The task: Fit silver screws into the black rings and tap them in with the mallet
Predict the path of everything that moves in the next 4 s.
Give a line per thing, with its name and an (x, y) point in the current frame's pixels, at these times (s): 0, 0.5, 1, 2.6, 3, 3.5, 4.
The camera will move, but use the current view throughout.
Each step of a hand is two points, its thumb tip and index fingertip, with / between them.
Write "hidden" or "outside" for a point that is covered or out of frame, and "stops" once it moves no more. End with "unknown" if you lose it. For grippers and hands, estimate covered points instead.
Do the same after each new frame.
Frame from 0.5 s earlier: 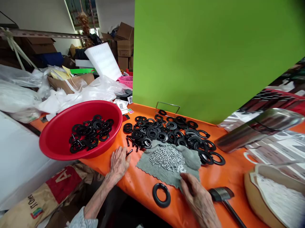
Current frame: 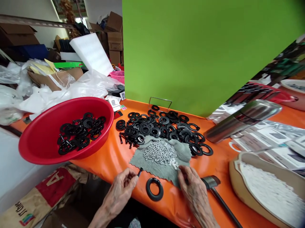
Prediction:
short black pin: (140, 172) (152, 185) (155, 188) hidden (165, 186) (158, 183) (157, 183)
left hand: (138, 176)/(137, 182) (155, 184)/(151, 193) (156, 192)/(152, 194) (157, 197)/(159, 178) (157, 200)/(160, 179) (158, 190)/(159, 179) (154, 185)/(158, 187)
right hand: (178, 171)/(176, 169) (175, 169)/(173, 169) (174, 178)/(173, 178) unknown

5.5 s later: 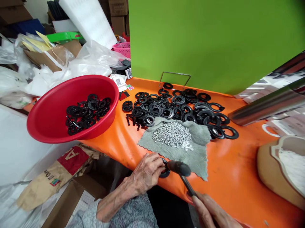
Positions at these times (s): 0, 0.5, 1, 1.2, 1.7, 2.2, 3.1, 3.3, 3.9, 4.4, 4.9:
black plastic ring: (163, 168) (162, 169) (163, 168) (161, 168) (160, 167) (161, 159) (161, 168) (161, 169) (162, 169) (161, 173) (160, 192)
short black pin: hidden hidden (162, 164) (158, 162) (160, 163) (159, 156) (157, 162) (157, 163) (159, 166) (157, 169) (157, 184)
left hand: (164, 167)/(165, 173) (161, 167)/(163, 173) (160, 165)/(164, 169) (159, 163)/(159, 168) (161, 162)/(158, 167) (159, 157)/(159, 159) (159, 164)/(160, 168) (158, 166)/(159, 169) (156, 170)/(162, 170) (158, 173)/(160, 172) (154, 189)/(159, 191)

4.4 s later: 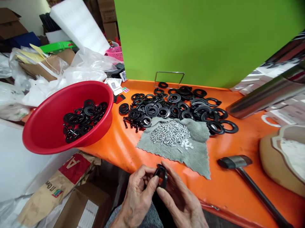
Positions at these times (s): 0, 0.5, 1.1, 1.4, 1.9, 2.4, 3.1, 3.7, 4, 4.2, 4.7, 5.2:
black plastic ring: (161, 177) (161, 197) (156, 181) (157, 167) (156, 166) (155, 164) (158, 163) (160, 164) (159, 171) (159, 172) (161, 170) (168, 175)
short black pin: (157, 172) (157, 189) (156, 176) (157, 164) (154, 163) (161, 161) (171, 157) (175, 165) (177, 171) (177, 169) (187, 166) (182, 168)
left hand: (157, 177)/(160, 175) (155, 195)/(160, 196) (154, 181)/(160, 180) (155, 167)/(161, 166) (150, 172)/(158, 164) (155, 174)/(157, 154) (161, 171)/(159, 152) (161, 172)/(161, 154) (159, 179)/(161, 156) (164, 181)/(163, 155) (168, 179)/(162, 155) (173, 177)/(181, 164)
right hand: (160, 189)/(162, 166) (162, 211)/(160, 180) (162, 192)/(161, 172) (201, 184)/(200, 173) (160, 173)/(154, 160) (165, 169)/(153, 161) (161, 154)/(165, 166) (166, 161)/(168, 170) (168, 164)/(167, 177) (169, 165)/(168, 178) (187, 163)/(183, 174) (174, 165)/(177, 179)

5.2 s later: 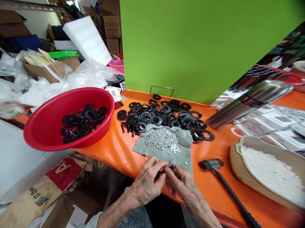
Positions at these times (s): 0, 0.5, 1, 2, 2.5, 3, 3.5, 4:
black plastic ring: (160, 174) (155, 173) (153, 170) (153, 170) (153, 171) (155, 174) stops
short black pin: (171, 167) (158, 162) (147, 162) (148, 170) (155, 172) (171, 174) (162, 169) (159, 172)
left hand: (164, 175)/(170, 163) (161, 168)/(160, 158) (156, 160)/(147, 164) (157, 164)/(152, 169) (156, 169)/(154, 173) (158, 182)/(158, 165) (161, 170)/(165, 170) (155, 172)/(159, 174)
right hand: (164, 164)/(166, 177) (181, 164)/(178, 167) (187, 167)/(187, 167) (164, 169)/(164, 171) (163, 168)/(158, 169) (179, 174)/(178, 180) (167, 168)/(165, 172) (167, 175)/(160, 176)

